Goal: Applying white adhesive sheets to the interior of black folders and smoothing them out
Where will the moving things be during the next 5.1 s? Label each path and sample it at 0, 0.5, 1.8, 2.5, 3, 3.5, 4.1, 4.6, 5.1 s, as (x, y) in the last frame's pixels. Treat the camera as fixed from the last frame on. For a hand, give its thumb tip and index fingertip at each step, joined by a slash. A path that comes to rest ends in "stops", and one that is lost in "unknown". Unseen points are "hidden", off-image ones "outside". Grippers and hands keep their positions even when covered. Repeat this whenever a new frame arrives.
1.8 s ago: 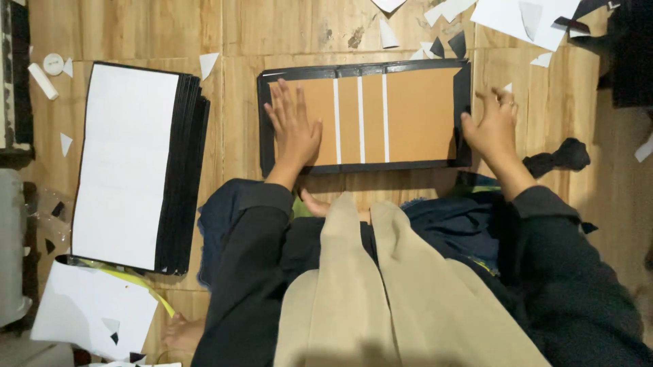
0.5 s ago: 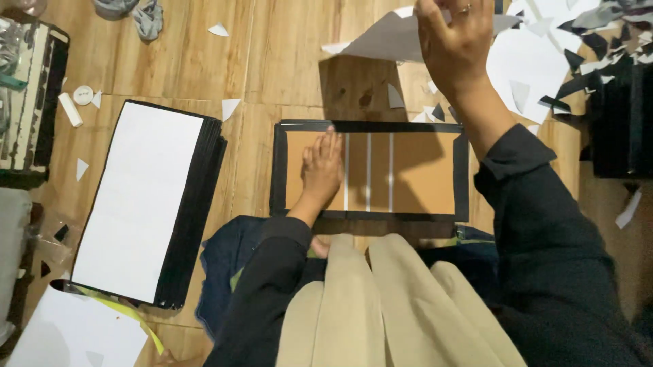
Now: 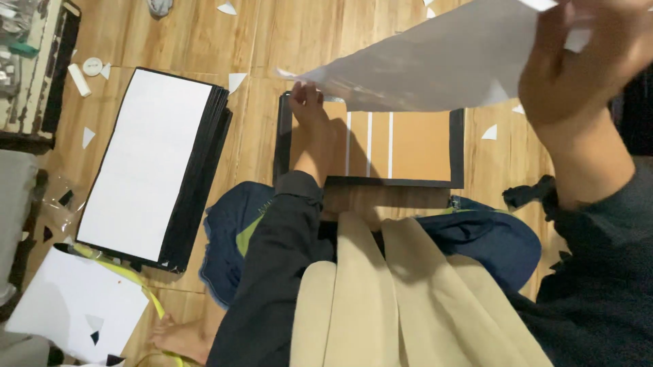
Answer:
white adhesive sheet: (439, 63) (435, 97) (378, 139) (364, 140) (366, 138) (367, 138) (371, 135) (375, 130) (380, 124)
left hand: (308, 84)/(303, 85) (284, 92)/(271, 96) (273, 123)/(286, 99) (273, 120)/(284, 99) (278, 112)/(287, 96) (356, 129)/(361, 104) (311, 173)/(318, 152) (286, 159)/(286, 154) (280, 145)/(281, 143)
right hand: (562, 11)/outside (605, 44)/(590, 61) (459, 107)/(458, 103) (456, 107)/(455, 101) (456, 106)/(454, 102) (458, 110)/(462, 97) (462, 166)/(469, 167) (464, 164)/(474, 175) (484, 148)/(482, 150)

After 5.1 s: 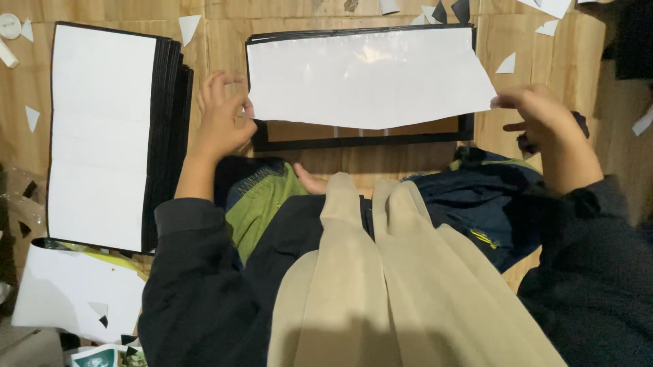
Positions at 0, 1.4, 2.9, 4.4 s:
white adhesive sheet: (367, 79) (357, 87) stops
black wiping cloth: (578, 124) (428, 60) (351, 39) (320, 101)
left hand: (247, 122)/(248, 120) (326, 84)/(315, 53) (260, 84)/(238, 62) (262, 80)/(237, 61)
right hand: (492, 102)/(490, 102) (426, 81)/(424, 55) (363, 52)/(351, 32) (327, 105)/(318, 98)

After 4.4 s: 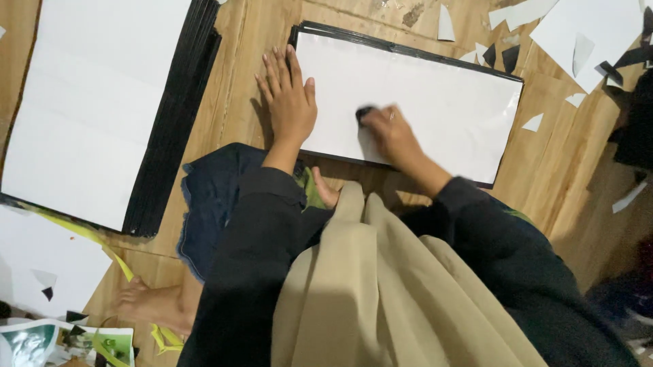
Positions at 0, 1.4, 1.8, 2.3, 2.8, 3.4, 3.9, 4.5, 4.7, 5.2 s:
black wiping cloth: (366, 116) (416, 125) (440, 72) (423, 169) (391, 118) (388, 107) (385, 61) (412, 100) (409, 122) (405, 166)
right hand: (372, 123)/(366, 114) (412, 133)/(407, 125) (430, 85)/(426, 78) (418, 172)/(411, 166) (389, 128)/(383, 122) (392, 122)/(381, 111) (385, 70)/(380, 66) (408, 105)/(406, 100) (431, 78)/(422, 77) (398, 171)/(396, 165)

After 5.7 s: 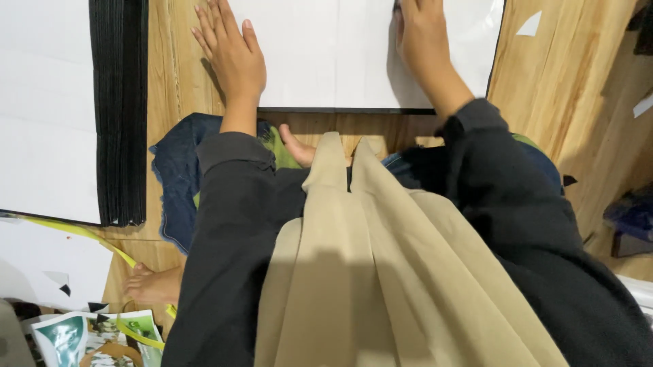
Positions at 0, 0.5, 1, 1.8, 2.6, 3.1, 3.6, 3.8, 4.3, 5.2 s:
black wiping cloth: (397, 8) (410, 94) (598, 89) (555, 148) (605, 135) stops
black folder with brown interior: hidden hidden hidden hidden hidden hidden hidden outside (362, 27) (404, 9)
left hand: (245, 22)/outside (244, 22)/outside (239, 35)/outside (331, 79)/(335, 39) (334, 79)/(336, 46) (338, 68)/(320, 25) (219, 31)/(255, 12) (151, 49)/(220, 17) (240, 82)/(233, 89) (275, 69)/(284, 40)
right hand: (409, 13)/outside (407, 100)/(403, 97) (602, 91)/(623, 76) (541, 144)/(561, 138) unknown

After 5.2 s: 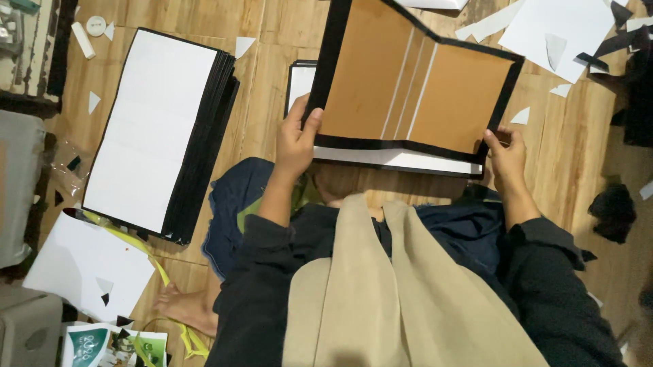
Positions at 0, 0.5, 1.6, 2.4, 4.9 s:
black folder with brown interior: (410, 90) (390, 123) (389, 116) (388, 118) (382, 121)
white adhesive sheet: outside outside outside outside (483, 83)
left hand: (316, 107)/(324, 91) (293, 141)/(286, 142) (287, 123)/(282, 129) (366, 108)/(354, 78) (345, 77)/(295, 74)
right hand: (486, 131)/(498, 128) (490, 148)/(501, 146) (485, 142)/(498, 134) (494, 65)/(496, 58) (620, 95)/(611, 56)

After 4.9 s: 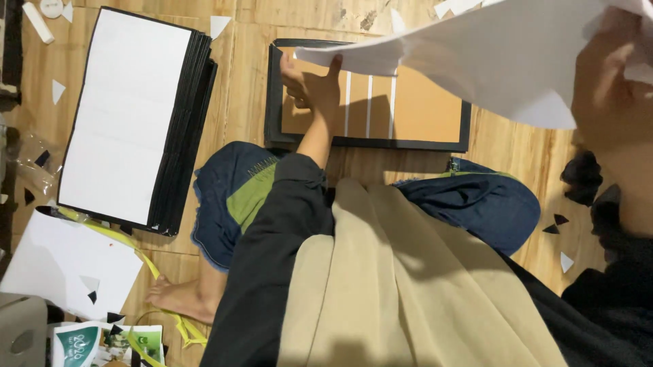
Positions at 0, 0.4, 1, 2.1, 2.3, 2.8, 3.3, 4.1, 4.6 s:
white adhesive sheet: (480, 56) (459, 66) (432, 91) (383, 89) (384, 90) (379, 92) (378, 92) (379, 94) (382, 89)
left hand: (338, 55)/(286, 53) (309, 52)/(296, 59) (287, 60)/(288, 49) (275, 77)/(285, 49) (273, 79)/(285, 50) (271, 80)/(283, 58) (270, 83)/(283, 62) (275, 77)/(280, 55) (296, 114)/(277, 76)
right hand: (617, 61)/(608, 22) (645, 52)/(632, 33) (583, 72)/(574, 53) (476, 81)/(472, 69) (475, 85)/(471, 71) (471, 86)/(469, 69) (472, 83)/(469, 67) (473, 82)/(471, 67) (470, 118)/(480, 90)

